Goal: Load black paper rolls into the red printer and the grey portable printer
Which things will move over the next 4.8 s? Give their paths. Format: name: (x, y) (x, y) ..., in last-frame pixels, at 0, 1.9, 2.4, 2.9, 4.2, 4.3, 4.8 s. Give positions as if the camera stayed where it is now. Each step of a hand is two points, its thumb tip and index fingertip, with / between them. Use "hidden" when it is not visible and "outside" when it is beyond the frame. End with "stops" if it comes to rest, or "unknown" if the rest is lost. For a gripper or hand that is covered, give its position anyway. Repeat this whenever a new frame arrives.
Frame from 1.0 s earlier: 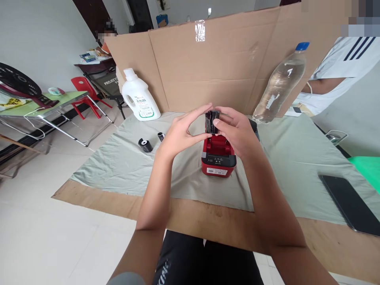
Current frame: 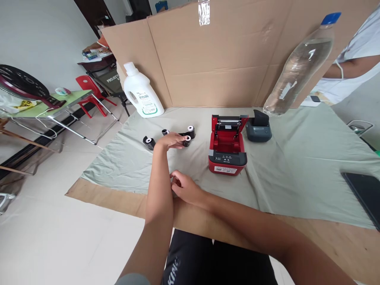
black paper roll: (186, 140) (192, 146) stops
black paper roll: (166, 133) (227, 146) (229, 150) (229, 145) hidden hidden hidden
left hand: (193, 140)/(187, 141) (229, 142)/(234, 137) (235, 146)/(228, 154) (218, 145)/(220, 149) (214, 149)/(211, 138) stops

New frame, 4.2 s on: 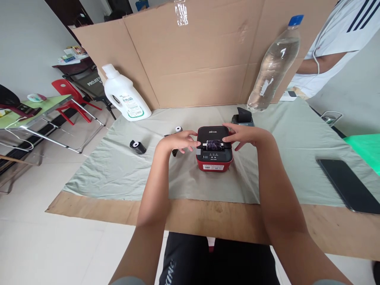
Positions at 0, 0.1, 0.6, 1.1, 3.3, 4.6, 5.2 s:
red printer: (214, 150) (214, 150) (214, 151) (214, 151) (214, 123) stops
grey portable printer: (243, 121) (243, 121) (243, 121) (243, 121) (243, 121) (215, 161) (216, 163)
left hand: (200, 148)/(199, 137) (201, 149)/(200, 138) (202, 150)/(200, 139) (202, 149)/(206, 132) unknown
right hand: (221, 142)/(220, 126) (221, 142)/(219, 128) (221, 143)/(218, 134) (222, 140)/(217, 135) (220, 130)/(226, 116) (219, 172)/(240, 147) (219, 172)/(240, 147)

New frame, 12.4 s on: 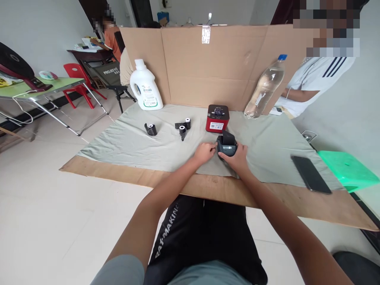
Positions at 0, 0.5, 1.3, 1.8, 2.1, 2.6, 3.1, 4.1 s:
black paper roll: hidden hidden (225, 141) (227, 141) (227, 131) (211, 129) stops
left hand: (213, 148)/(218, 144) (215, 148)/(219, 142) (216, 152)/(228, 153) (215, 151)/(226, 151) (214, 144)/(221, 141) (210, 133)/(204, 127) stops
right hand: (220, 152)/(234, 141) (243, 142)/(236, 141) (235, 130)/(237, 134) (229, 144)/(227, 141) (233, 134)/(232, 132) (215, 133)/(214, 130) (209, 130)/(208, 128) (209, 129)/(210, 126)

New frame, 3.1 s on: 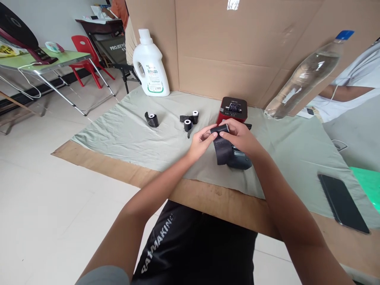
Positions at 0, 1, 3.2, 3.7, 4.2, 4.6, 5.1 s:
black paper roll: (152, 120) (152, 120) (160, 111) (235, 146) (229, 154) (227, 152) (224, 153)
black paper roll: (220, 130) (220, 131) (166, 132) stops
left hand: (218, 134)/(218, 126) (219, 134)/(216, 128) (217, 143)/(219, 128) (229, 152)/(233, 145) (233, 171)/(238, 152) (232, 165)/(236, 142) (228, 154)/(230, 132)
right hand: (220, 132)/(219, 130) (220, 130)/(222, 127) (165, 112)/(163, 111) (243, 143)/(240, 143) (238, 150)/(235, 143) (249, 149)/(241, 142) (242, 152)/(238, 143)

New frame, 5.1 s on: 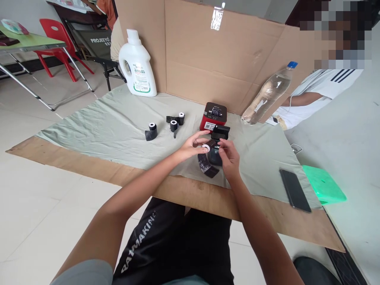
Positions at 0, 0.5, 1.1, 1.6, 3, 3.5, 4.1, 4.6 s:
black paper roll: (206, 150) (209, 151) (208, 151) (224, 142) hidden hidden hidden hidden
left hand: (209, 151)/(211, 132) (211, 152)/(215, 136) (211, 151)/(215, 137) (218, 158)/(215, 161) (212, 168)/(214, 171) (209, 174)/(205, 174) (220, 149)/(211, 147) (218, 147)/(208, 149)
right hand: (220, 149)/(218, 141) (213, 153)/(211, 145) (212, 153)/(209, 146) (230, 144)/(225, 140) (223, 147)/(225, 140) (226, 152)/(221, 144) (221, 153)/(222, 147) (220, 148)/(225, 148)

